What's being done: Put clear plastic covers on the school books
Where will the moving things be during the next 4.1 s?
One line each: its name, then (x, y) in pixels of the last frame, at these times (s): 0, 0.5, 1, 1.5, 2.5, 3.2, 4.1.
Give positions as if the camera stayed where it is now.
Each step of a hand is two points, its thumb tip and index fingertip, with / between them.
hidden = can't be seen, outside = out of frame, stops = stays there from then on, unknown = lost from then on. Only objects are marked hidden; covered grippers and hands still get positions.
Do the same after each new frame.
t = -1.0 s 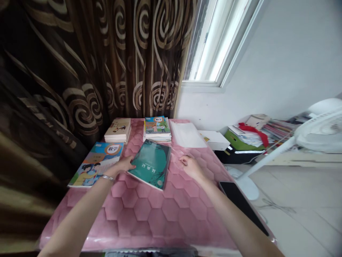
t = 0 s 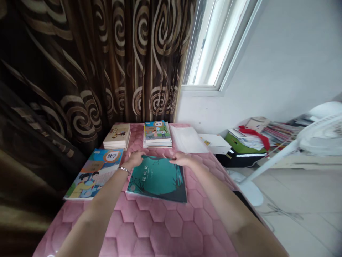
teal book in clear cover: (158, 177) (157, 168) (155, 168) (155, 168) (155, 167) (154, 167) (158, 172)
left hand: (141, 158)/(146, 155) (138, 157)/(142, 153) (134, 172)/(135, 167) (132, 178)/(135, 177) (139, 183)/(139, 186) (139, 189)/(141, 186) (141, 173)/(141, 167)
right hand: (169, 161)/(173, 161) (167, 154)/(166, 151) (180, 170)/(177, 169) (182, 176)/(179, 174) (171, 183)/(171, 184) (173, 173)/(170, 172) (170, 169)/(176, 172)

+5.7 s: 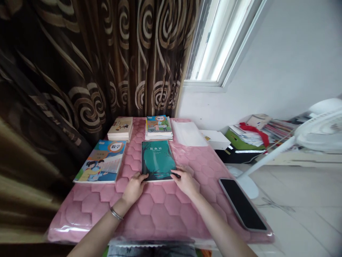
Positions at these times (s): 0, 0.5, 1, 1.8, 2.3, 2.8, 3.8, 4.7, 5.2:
teal book in clear cover: (158, 159) (158, 160) (159, 159) (159, 151) (157, 146) (155, 159) (105, 161) stops
left hand: (144, 181)/(149, 176) (146, 171)/(144, 169) (151, 165)/(147, 161) (146, 151)/(144, 153) (145, 158)/(142, 153) unknown
right hand: (173, 174)/(170, 171) (175, 175)/(170, 173) (174, 175)/(173, 168) (172, 152)/(172, 158) (173, 159)/(172, 162) (168, 164)/(169, 170) (116, 165)/(117, 169) stops

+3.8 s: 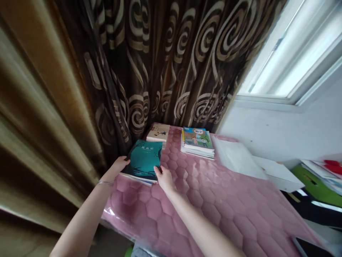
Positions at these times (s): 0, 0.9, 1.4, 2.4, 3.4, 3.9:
right hand: (155, 166)/(155, 171) (152, 168)/(152, 170) (152, 168)/(153, 171) (148, 186)/(147, 173) (198, 193)/(192, 184) (210, 153)/(207, 148)

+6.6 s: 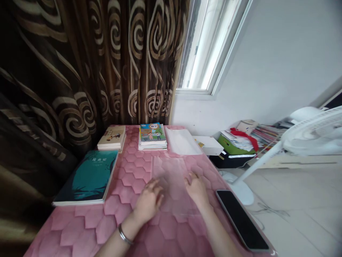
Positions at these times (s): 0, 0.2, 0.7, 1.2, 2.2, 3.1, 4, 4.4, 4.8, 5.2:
clear plastic book cover: (172, 184) (173, 184) (159, 183) (152, 189) (154, 186) (150, 175) (150, 186) stops
blue math textbook with two standing children: (152, 133) (152, 133) (152, 133) (152, 133) (152, 133) (151, 134) (165, 187) (165, 187) (173, 183) (184, 188)
left hand: (159, 195)/(163, 190) (179, 222)/(173, 197) (139, 185)/(135, 182) (117, 199)/(108, 193) (164, 206)/(162, 187) (166, 209)/(163, 187) (149, 206)/(154, 191) (148, 204)/(146, 188) (153, 209)/(146, 189) (156, 215)/(151, 191)
right hand: (185, 177)/(186, 174) (188, 182)/(189, 179) (180, 172)/(176, 170) (184, 183)/(182, 183) (183, 168)/(183, 165) (159, 143)/(159, 144) (188, 209)/(181, 202) (177, 181)/(178, 188) (186, 178)/(183, 178) (195, 182)/(191, 183)

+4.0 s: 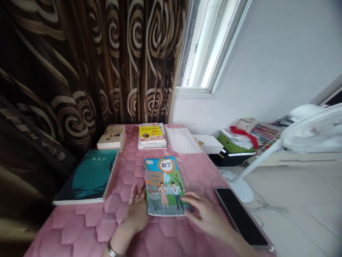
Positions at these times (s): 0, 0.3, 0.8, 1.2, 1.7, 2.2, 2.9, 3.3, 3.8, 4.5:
blue math textbook with two standing children: (165, 185) (164, 186) (173, 181) (183, 186) (178, 187) stops
left hand: (148, 204)/(154, 189) (148, 202)/(146, 186) (152, 207)/(146, 187) (156, 213)/(150, 189) (157, 214)/(157, 193) (156, 213)/(158, 193) (155, 212)/(157, 193) (153, 214)/(156, 193) (156, 216)/(157, 195) (159, 203)/(158, 187)
right hand: (187, 206)/(181, 199) (176, 179)/(177, 186) (185, 176)/(182, 176) (194, 180)/(190, 181) (188, 180)/(186, 184) (187, 180)/(186, 182) (187, 181)/(187, 183) (188, 181)/(187, 183) (188, 182)/(186, 184) (188, 180)/(191, 183)

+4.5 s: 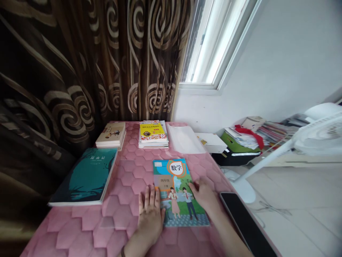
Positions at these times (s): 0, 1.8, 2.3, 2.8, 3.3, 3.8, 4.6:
clear plastic book cover: (149, 184) (154, 171) (153, 169) (156, 168) (152, 170) (154, 167) (154, 167)
blue math textbook with two standing children: (177, 191) (169, 225) (165, 221) (159, 214) (159, 216) (157, 214) (154, 212)
left hand: (160, 207)/(158, 189) (162, 205)/(161, 188) (159, 199)/(160, 185) (156, 193)/(158, 181) (148, 196)/(147, 179) (137, 197)/(133, 183) (135, 199)/(136, 187)

